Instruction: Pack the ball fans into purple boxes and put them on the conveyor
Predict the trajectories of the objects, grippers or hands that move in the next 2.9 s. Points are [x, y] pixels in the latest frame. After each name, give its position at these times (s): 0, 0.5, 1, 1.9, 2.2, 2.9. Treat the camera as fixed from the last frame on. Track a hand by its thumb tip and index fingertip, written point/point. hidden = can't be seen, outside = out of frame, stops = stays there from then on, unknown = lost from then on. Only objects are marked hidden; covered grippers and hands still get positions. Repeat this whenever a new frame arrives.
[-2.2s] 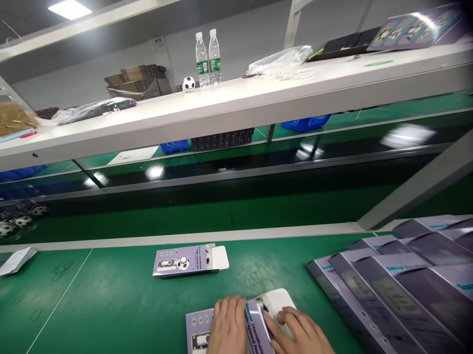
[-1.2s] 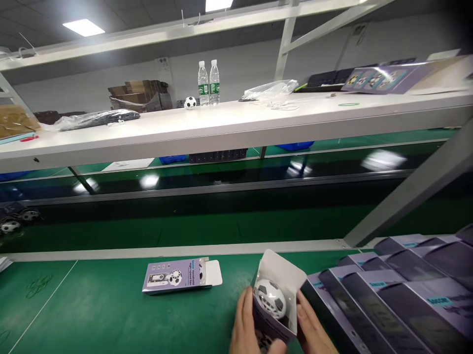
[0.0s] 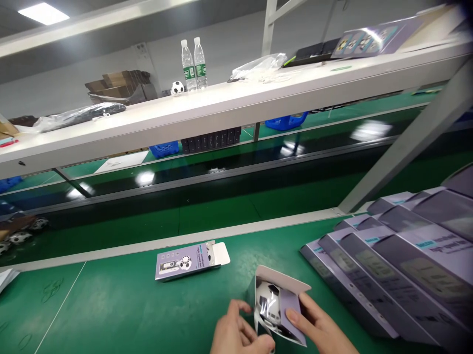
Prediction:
purple ball fan box: [277, 308] [275, 306] [272, 302] [265, 299] [267, 301] [278, 311]
right hand: [285, 302]/[276, 287] [283, 303]/[273, 284] [281, 301]/[271, 285] [280, 304]/[268, 286] [281, 303]/[270, 287] [291, 316]/[280, 295]

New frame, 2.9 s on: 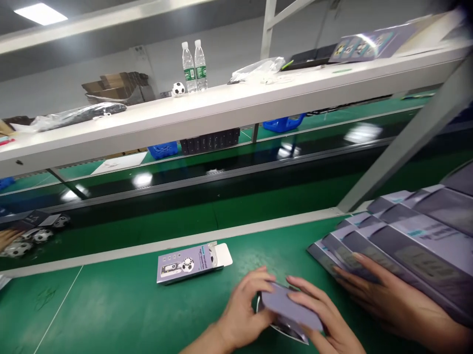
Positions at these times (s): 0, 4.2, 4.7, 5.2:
purple ball fan box: [287, 312] outside outside hidden
purple ball fan box: [189, 263] hidden hidden [292, 266]
right hand: [300, 316]/[288, 295] outside [429, 178]/[411, 179] [327, 256]/[312, 236]

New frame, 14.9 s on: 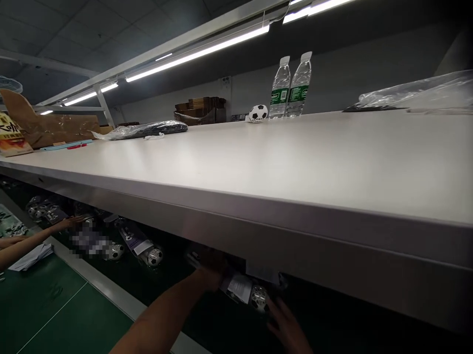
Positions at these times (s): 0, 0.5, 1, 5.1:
purple ball fan box: [229, 281] outside hidden hidden
left hand: [226, 288]/[229, 268] outside/[239, 346] outside unknown

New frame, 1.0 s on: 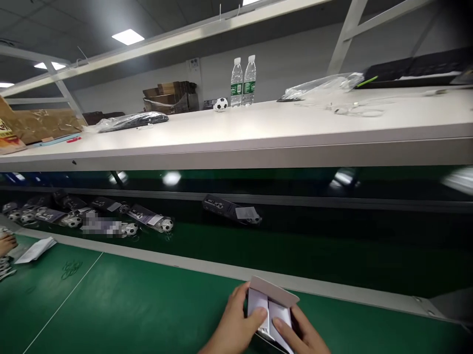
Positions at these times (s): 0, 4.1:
right hand: [280, 306]/[276, 287] [323, 219]/[321, 214]

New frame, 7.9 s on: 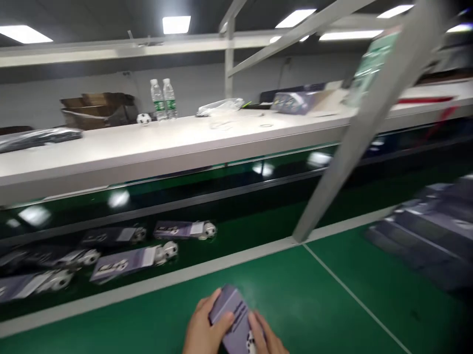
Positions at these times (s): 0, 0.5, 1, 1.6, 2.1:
purple ball fan box: [181, 230] [198, 221] [204, 224] [239, 233] [262, 276]
left hand: [232, 315]/[224, 291] [209, 241]/[203, 226] [205, 236]/[205, 222] [255, 252]/[244, 231] [272, 303]/[241, 271]

